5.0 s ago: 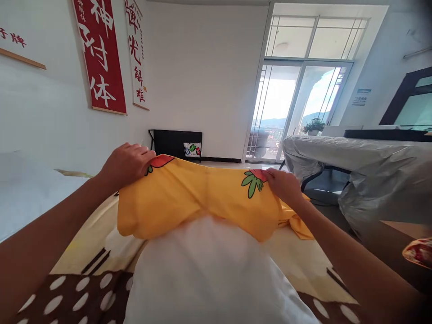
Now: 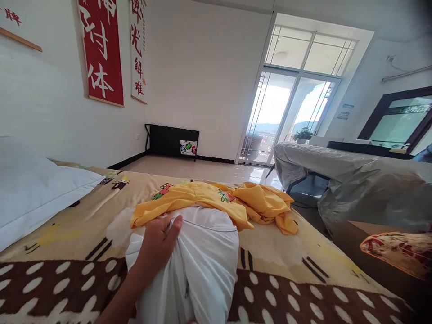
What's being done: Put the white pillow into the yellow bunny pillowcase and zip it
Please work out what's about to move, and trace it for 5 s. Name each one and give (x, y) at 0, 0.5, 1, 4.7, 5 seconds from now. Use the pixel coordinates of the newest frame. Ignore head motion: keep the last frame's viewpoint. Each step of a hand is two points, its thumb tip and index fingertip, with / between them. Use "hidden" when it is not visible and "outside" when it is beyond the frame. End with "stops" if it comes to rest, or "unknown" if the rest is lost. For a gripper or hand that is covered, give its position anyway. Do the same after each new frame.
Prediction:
white pillow: (192, 265) (192, 266) (194, 281) (182, 280) (190, 270)
left hand: (179, 217)/(166, 236) (177, 212)/(165, 227) (204, 233)/(190, 244) (183, 212)/(180, 226) (162, 229)/(171, 226)

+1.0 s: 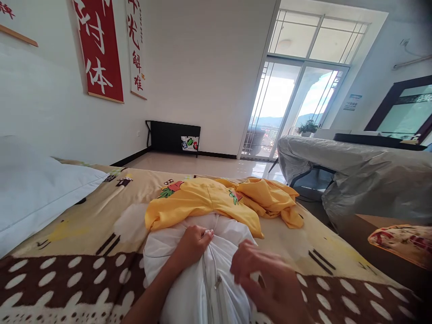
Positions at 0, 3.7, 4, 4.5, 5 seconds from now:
white pillow: (203, 274) (193, 276) (202, 266) (219, 281) (218, 283)
left hand: (211, 227)/(198, 239) (191, 207)/(188, 221) (171, 225)/(179, 221) (208, 278)/(221, 260) (209, 260)/(215, 262)
right hand: (233, 277)/(231, 285) (214, 303)/(203, 265) (252, 284)/(232, 248) unknown

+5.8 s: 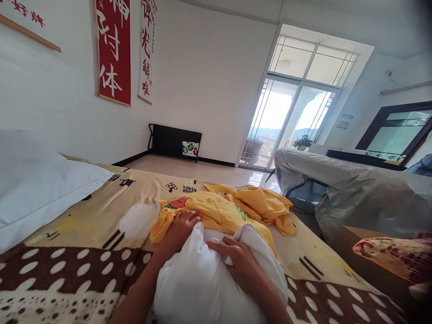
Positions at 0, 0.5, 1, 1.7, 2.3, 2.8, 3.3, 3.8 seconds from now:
white pillow: (211, 281) (214, 279) (221, 271) (224, 277) (255, 265) (256, 252) (267, 271) (276, 252)
yellow pillowcase with carrot print: (209, 212) (196, 212) (192, 216) (191, 218) (193, 217) (195, 207) (202, 209) (200, 215)
left hand: (193, 227)/(202, 219) (194, 220)/(198, 219) (203, 233)/(205, 232) (195, 233)/(202, 224) (197, 234)/(205, 230) (190, 222)/(194, 214) (195, 230)/(201, 231) (215, 245)/(213, 258)
right hand: (236, 266)/(206, 241) (214, 244)/(203, 234) (222, 233)/(219, 234) (214, 296)/(208, 274) (209, 253)/(212, 237) (231, 222)/(236, 214) (229, 260)/(235, 239) (212, 235)/(208, 223)

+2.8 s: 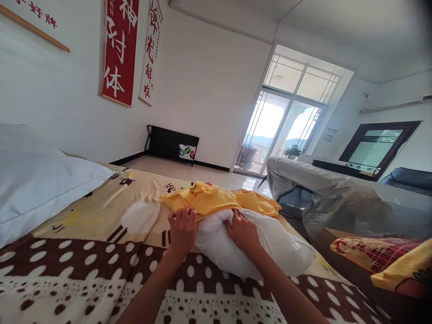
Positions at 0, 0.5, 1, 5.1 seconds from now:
white pillow: (248, 245) (258, 257) (265, 244) (208, 249)
yellow pillowcase with carrot print: (201, 202) (206, 204) (206, 208) (235, 192)
left hand: (193, 218)/(196, 211) (196, 225)/(201, 227) (214, 237)/(212, 248) (194, 218)/(195, 211)
right hand: (228, 219)/(232, 212) (226, 250)/(232, 232) (211, 230)/(207, 219) (196, 258)/(193, 237)

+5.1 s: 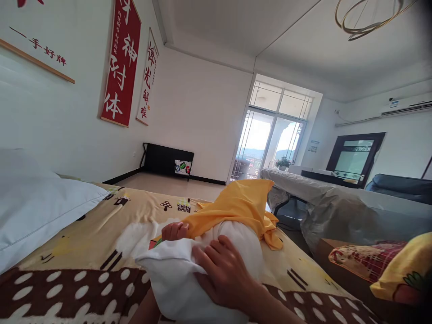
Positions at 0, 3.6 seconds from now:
yellow pillowcase with carrot print: (229, 207) (202, 233)
left hand: (192, 236)/(193, 228) (212, 264)/(220, 266)

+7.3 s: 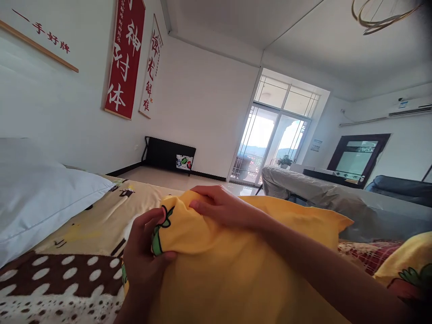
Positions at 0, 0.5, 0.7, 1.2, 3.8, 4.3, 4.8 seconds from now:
yellow pillowcase with carrot print: (233, 265) (230, 266) (229, 265) (222, 267) (245, 286) (205, 218) (249, 274)
left hand: (179, 236)/(159, 213) (165, 212)/(161, 203) (151, 210)/(144, 209) (153, 221)/(154, 202) (178, 230)/(167, 217) unknown
right hand: (189, 204)/(192, 208) (185, 174)/(202, 186) (179, 178)/(194, 188) (165, 185)/(180, 195) (368, 250)/(363, 248) (396, 198)/(385, 205) (377, 182)/(372, 193)

